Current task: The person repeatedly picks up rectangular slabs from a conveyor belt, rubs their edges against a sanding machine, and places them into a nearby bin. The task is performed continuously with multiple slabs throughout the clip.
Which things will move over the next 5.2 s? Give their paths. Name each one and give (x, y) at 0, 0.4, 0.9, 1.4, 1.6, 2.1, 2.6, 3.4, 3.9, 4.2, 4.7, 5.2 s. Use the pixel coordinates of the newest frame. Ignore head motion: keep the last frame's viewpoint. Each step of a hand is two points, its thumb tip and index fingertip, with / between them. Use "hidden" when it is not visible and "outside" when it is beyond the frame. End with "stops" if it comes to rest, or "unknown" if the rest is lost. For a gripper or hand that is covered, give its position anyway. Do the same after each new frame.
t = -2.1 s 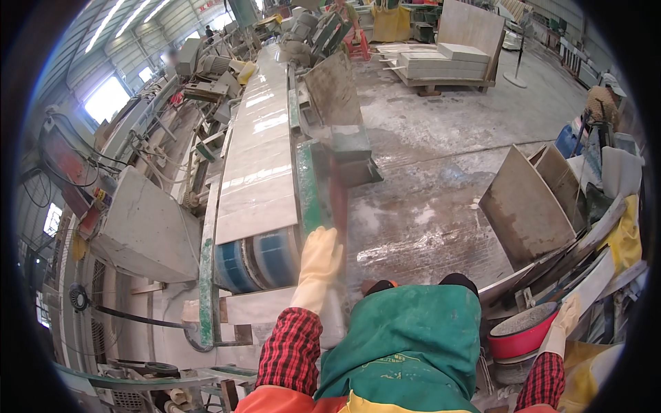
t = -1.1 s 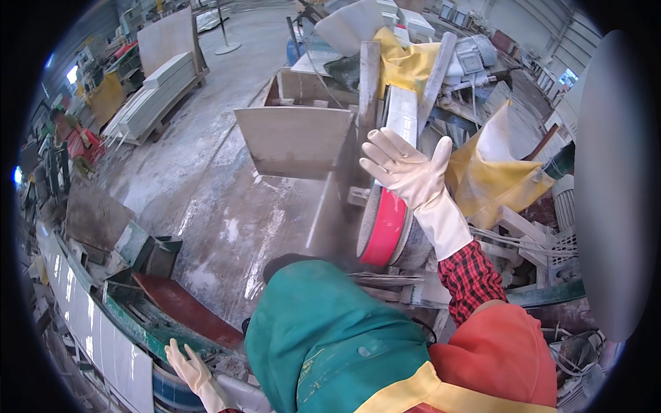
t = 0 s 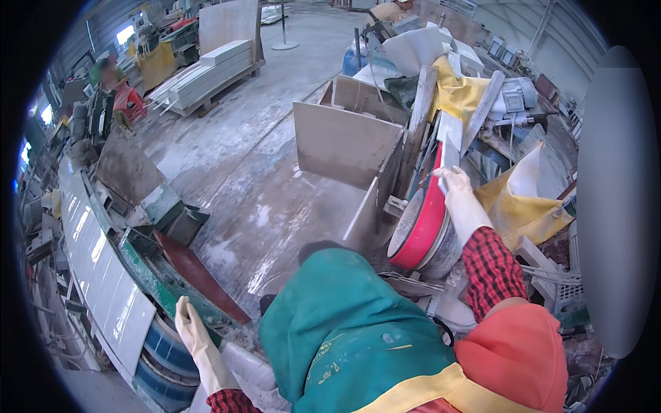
white rectangular stone slab: (449, 142) (355, 128) (158, 310) (159, 356) (157, 353) (151, 345) (146, 346) (147, 344) stops
left hand: (189, 305)/(183, 298) (218, 253)/(219, 246) (163, 312)/(166, 299) (159, 362)/(159, 357) (158, 355)/(159, 352) (150, 351)/(157, 346) (147, 348)/(154, 352) (151, 345)/(161, 352) (161, 359)/(166, 360) (175, 333)/(161, 328) (199, 299)/(181, 289) (199, 300)/(183, 290)
right hand: (437, 174)/(448, 166) (370, 157)/(367, 132) (208, 299)/(170, 288) (365, 170)/(361, 150) (430, 166)/(435, 152) (441, 179)/(448, 170) (441, 184)/(447, 174) (438, 191)/(444, 180) (443, 171)/(451, 162) (434, 165)/(441, 158) stops

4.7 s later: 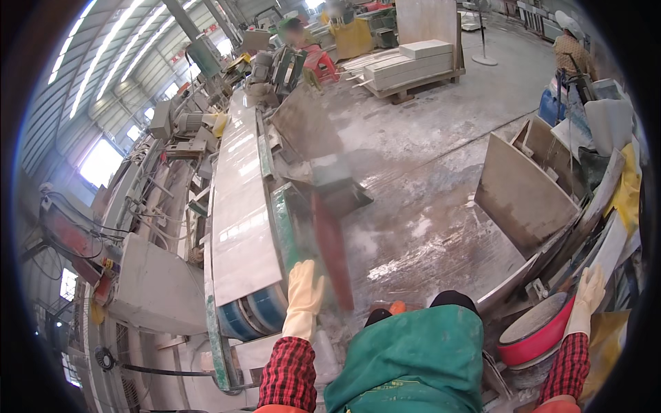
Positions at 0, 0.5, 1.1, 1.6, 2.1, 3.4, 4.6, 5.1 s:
white rectangular stone slab: (608, 254) (608, 254) (608, 254) (608, 254) (608, 254) (597, 276) (253, 294) (257, 290)
left hand: (323, 279)/(312, 263) (322, 279)/(314, 264) (322, 279)/(315, 265) (321, 279)/(315, 266) (322, 278)/(316, 268) (315, 272)/(314, 263) (252, 296)/(262, 288) (257, 291)/(256, 293)

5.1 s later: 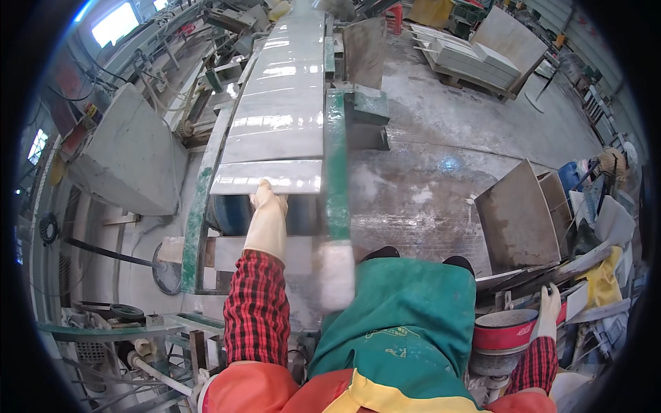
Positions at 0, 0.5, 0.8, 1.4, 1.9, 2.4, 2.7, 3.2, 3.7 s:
white rectangular stone slab: (268, 178) (268, 173) (267, 171) (269, 171) (279, 161) stops
left hand: (265, 180)/(259, 182) (266, 171)/(270, 175) (263, 172)/(267, 176) (261, 176)/(267, 179) (279, 181)/(273, 176) (353, 201)/(353, 176) stops
right hand: (544, 287)/(551, 282) (542, 317)/(549, 315) (540, 318)/(547, 315) (537, 320)/(544, 316) (555, 309)/(567, 309) (556, 306)/(561, 309) (559, 305)/(560, 311) (556, 307)/(563, 309) (555, 308)/(562, 310)

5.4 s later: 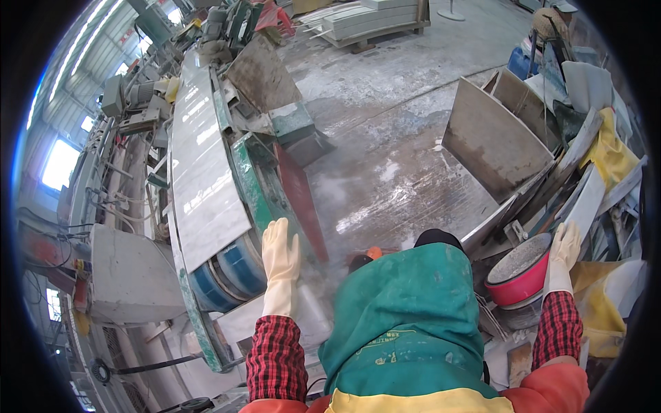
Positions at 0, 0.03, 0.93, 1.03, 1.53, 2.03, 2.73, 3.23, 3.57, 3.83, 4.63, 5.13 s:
white rectangular stone slab: (584, 209) (584, 209) (584, 209) (584, 209) (584, 210) (427, 147) (224, 263) (225, 250) stops
left hand: (295, 237)/(285, 221) (295, 237)/(285, 221) (294, 237)/(285, 222) (294, 236)/(285, 221) (292, 232)/(282, 219) (335, 194)/(343, 185) (224, 272)/(220, 268) (221, 263)/(223, 260) (222, 260)/(224, 259) (218, 262)/(224, 259) (213, 261)/(219, 263) (215, 267)/(224, 264)

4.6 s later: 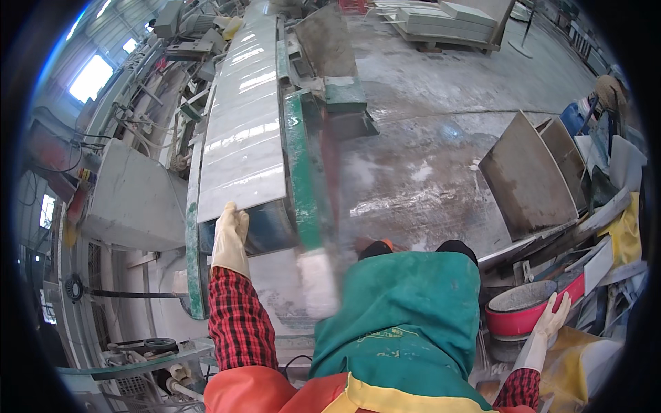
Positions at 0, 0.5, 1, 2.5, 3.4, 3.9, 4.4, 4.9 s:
white rectangular stone slab: (242, 195) (242, 195) (235, 183) stops
left hand: (231, 204)/(235, 208) (231, 211)/(240, 210) (325, 198)/(322, 179) (328, 200)/(325, 183) (330, 199)/(325, 182) (329, 200)/(326, 184) stops
right hand: (556, 295)/(567, 293) (563, 290)/(576, 285) (578, 269)/(589, 268) (577, 271)/(586, 270) (573, 273)/(583, 273) (571, 275)/(581, 274) (569, 276)/(579, 277) (567, 278)/(577, 278)

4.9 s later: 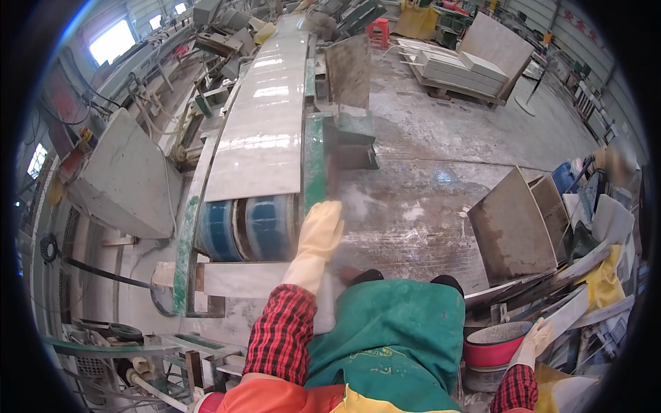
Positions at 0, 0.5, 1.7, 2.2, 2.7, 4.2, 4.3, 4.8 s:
white rectangular stone slab: (564, 317) (562, 318) (424, 179) (249, 214) (251, 205) (250, 200) stops
left hand: (340, 221)/(340, 209) (341, 220)/(340, 210) (373, 201)/(381, 200) (242, 219)/(247, 213) (248, 211)/(245, 208) (245, 202)/(251, 208) (244, 201)/(250, 208) (271, 220)/(270, 214)
right hand: (542, 320)/(552, 320) (539, 323)/(549, 322) (442, 240)/(445, 199) (349, 236)/(336, 202) (507, 282)/(516, 264) (510, 303)/(519, 290) (513, 304)/(522, 291) (553, 322)/(562, 320)

